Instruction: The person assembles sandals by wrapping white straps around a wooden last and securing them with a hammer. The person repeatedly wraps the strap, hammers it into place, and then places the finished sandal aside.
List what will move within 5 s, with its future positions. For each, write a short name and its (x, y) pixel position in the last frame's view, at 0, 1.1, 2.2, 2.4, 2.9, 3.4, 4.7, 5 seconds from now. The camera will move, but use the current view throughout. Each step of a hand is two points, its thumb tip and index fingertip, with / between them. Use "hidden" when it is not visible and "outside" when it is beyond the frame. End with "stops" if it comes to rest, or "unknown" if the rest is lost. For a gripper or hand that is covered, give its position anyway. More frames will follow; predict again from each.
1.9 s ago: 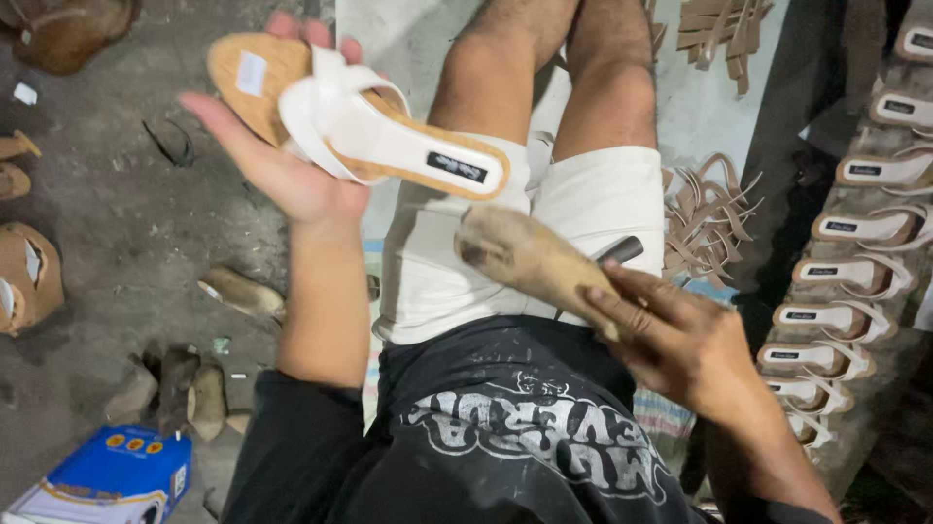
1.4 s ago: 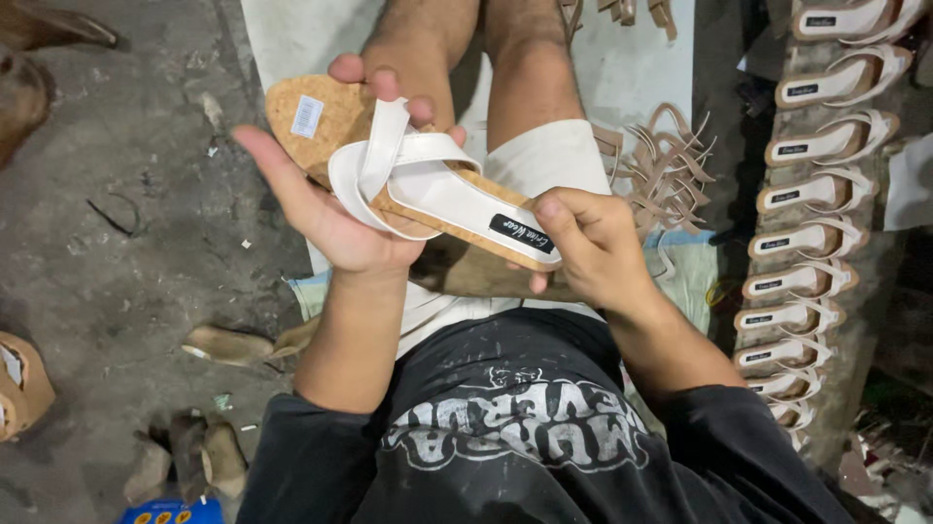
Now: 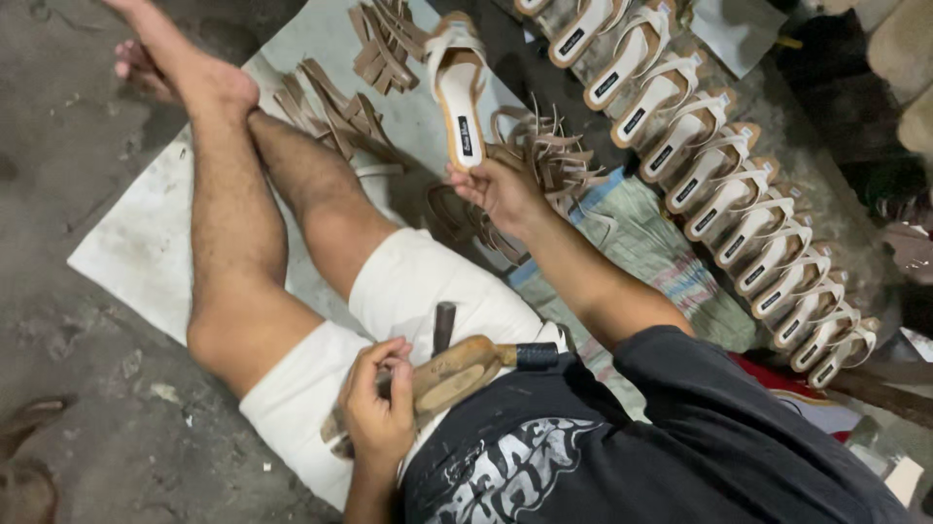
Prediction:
wooden shoe last: (401, 405) (400, 410) (402, 416) (393, 426) (389, 423) (328, 354) (427, 422) (417, 419)
white-strapped sandal: (459, 90) outside outside outside hidden hidden hidden hidden
cork sandal sole with white insole: hidden hidden hidden outside (188, 443) (243, 380) (341, 353) (331, 350)
left hand: (401, 362)/(400, 343) (378, 361)/(374, 346) (375, 364)/(366, 347) (334, 389)/(272, 352) (112, 424)/(173, 382) (187, 441)/(191, 357) (303, 397)/(378, 332) (291, 405)/(375, 337)
right hand: (473, 162)/(458, 150) outside outside (401, 126)/(398, 127) (436, 415)/(388, 404) (420, 366)/(392, 337) (379, 331)/(362, 324) (368, 333)/(351, 324)

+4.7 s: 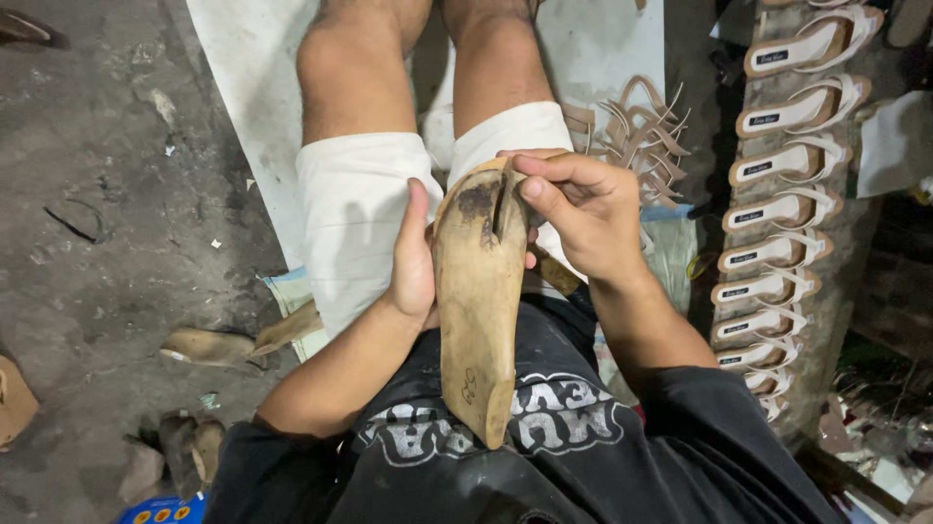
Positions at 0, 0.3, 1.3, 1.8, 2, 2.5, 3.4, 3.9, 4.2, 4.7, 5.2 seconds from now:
wooden shoe last: (480, 298) (474, 288) (432, 238) (432, 221) (438, 216) (449, 238) (462, 279) (473, 245) (471, 249) (476, 257) (469, 228)
cork sandal sole with white insole: (474, 175) (470, 164) (423, 133) (427, 135) (422, 111) (428, 115) (449, 141) (473, 122) (473, 133) (476, 140) (470, 122)
long curved white strap: hidden hidden hidden hidden hidden (710, 5) (463, 212) (474, 193) (480, 200) (481, 204) (482, 189)
left hand: (407, 180)/(519, 188) (389, 177)/(515, 189) (427, 175)/(417, 154) (430, 174)/(422, 157) (429, 154)/(418, 136) (441, 173)/(424, 137) (463, 230)/(463, 155) (476, 209)/(474, 129) (477, 209)/(472, 141) (480, 217)/(479, 145) (480, 190)/(476, 129)
right hand: (532, 187)/(523, 167) (522, 179)/(516, 158) (596, 70)/(589, 73) outside outside (724, 26)/(726, 30) (496, 212)/(518, 224) (507, 214)/(511, 221) (514, 220)/(519, 220) (514, 176)/(513, 145) (515, 203)/(514, 190)

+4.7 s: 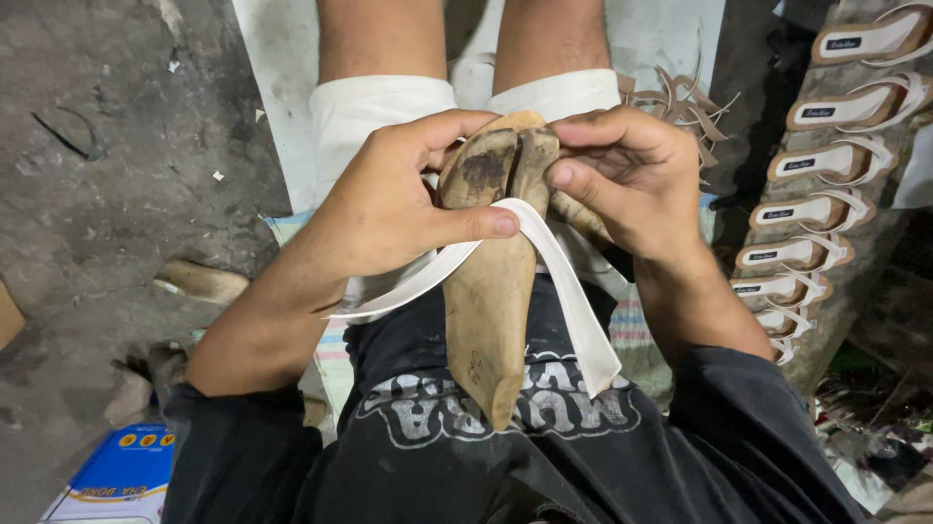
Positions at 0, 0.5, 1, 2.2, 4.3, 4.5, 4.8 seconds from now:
wooden shoe last: (493, 274) (495, 230) (466, 224) (453, 182) stops
cork sandal sole with white insole: (513, 122) (509, 96) (439, 102) (437, 111) stops
long curved white strap: (510, 213) (512, 189) (462, 172) (454, 158) stops
left hand: (507, 231)/(517, 129) (512, 194)/(514, 105) (452, 169)/(441, 118) (446, 153)/(432, 117) stops
right hand: (557, 175)/(562, 134) (551, 209)/(551, 191) (633, 37)/(631, 45) (630, 18)/(641, 27) unknown

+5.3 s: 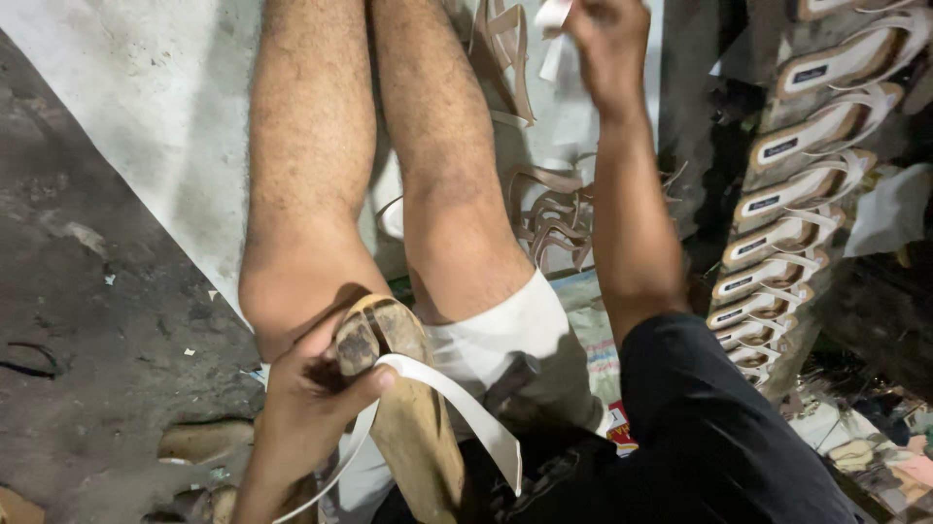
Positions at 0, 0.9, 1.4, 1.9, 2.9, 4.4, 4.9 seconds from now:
wooden shoe last: (405, 408) outside outside outside outside outside outside
cork sandal sole with white insole: (367, 303) (439, 452) (459, 519) outside outside outside outside
long curved white strap: (399, 364) (465, 494) outside outside outside outside outside
short white strap: (553, 32) (595, 501) outside outside outside outside outside
left hand: (392, 373)/(384, 311) outside/(442, 439) outside/(462, 511) outside outside outside outside
right hand: (571, 28)/(566, 17) outside outside outside outside outside (526, 523)/(521, 507)

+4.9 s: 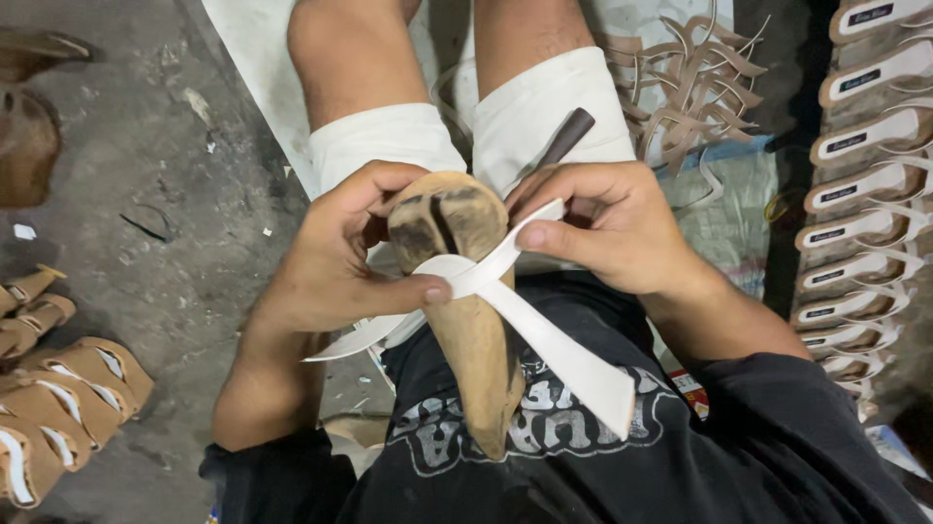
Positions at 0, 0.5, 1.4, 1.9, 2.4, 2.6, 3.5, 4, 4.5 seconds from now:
wooden shoe last: (466, 313) (467, 324) (477, 319) (517, 334) (507, 328) (499, 334) (513, 368) (500, 294) (488, 272)
cork sandal sole with white insole: (445, 183) (443, 210) (477, 188) (530, 189) (521, 178) (514, 191) (514, 280) (513, 137) (475, 132)
long curved white strap: (449, 272) (443, 295) (484, 277) (546, 264) (537, 250) (532, 255) (482, 360) (487, 223) (523, 191)
short white strap: (499, 255) (495, 277) (513, 276) (452, 274) (461, 248) (450, 251) (481, 323) (460, 207) (465, 205)
left hand: (450, 295)/(447, 192) (436, 318)/(426, 211) (474, 305)/(468, 174) (460, 296)/(430, 263) (433, 244)/(427, 229) (421, 241)/(421, 227) (526, 278)/(579, 260) (432, 245)/(500, 213) (429, 242)/(495, 211)
right hand: (528, 236)/(524, 222) (522, 246)/(517, 240) (517, 286)/(486, 230) (541, 290)/(540, 182) (529, 283)/(533, 189) (512, 290)/(534, 192) (501, 347)/(500, 269) (508, 170)/(500, 157) (532, 227)/(522, 173)

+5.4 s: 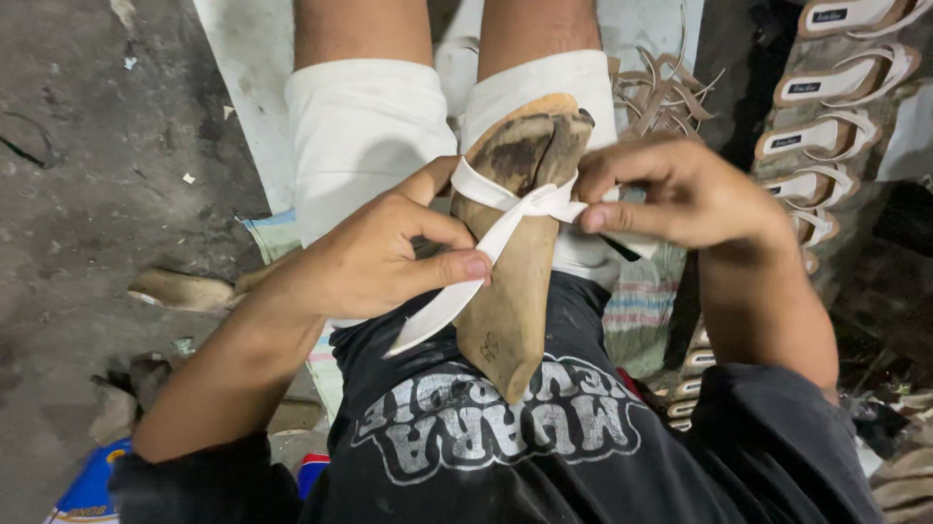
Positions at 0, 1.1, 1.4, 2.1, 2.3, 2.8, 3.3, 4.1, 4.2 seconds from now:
wooden shoe last: (513, 250) (510, 255) (502, 238) (499, 251) (526, 255) (558, 277) (571, 294) (608, 454) (598, 494)
cork sandal sole with white insole: (532, 109) (532, 116) (516, 87) (511, 104) (562, 101) (533, 212) (557, 232) (622, 391) (620, 420)
long curved white strap: (539, 199) (526, 200) (518, 168) (506, 186) (544, 181) (588, 202) (597, 243) (567, 408) (565, 445)
short white strap: (493, 192) (490, 207) (483, 180) (477, 195) (498, 182) (599, 161) (631, 195) (684, 447) (677, 490)
left hand: (485, 270)/(479, 269) (483, 248)/(436, 259) (477, 223)/(437, 241) (482, 217)/(492, 156) (507, 222)/(493, 153) (496, 219)/(498, 230) (510, 247)/(498, 251) (543, 417)/(536, 346) (551, 442)/(602, 352)
right hand: (587, 230)/(583, 226) (564, 233)/(578, 171) (553, 225)/(566, 234) (564, 216)/(575, 193) (569, 179)/(564, 111) (671, 126)/(635, 133) (717, 167)/(671, 153) (808, 467)/(780, 429) (824, 501)/(802, 502)

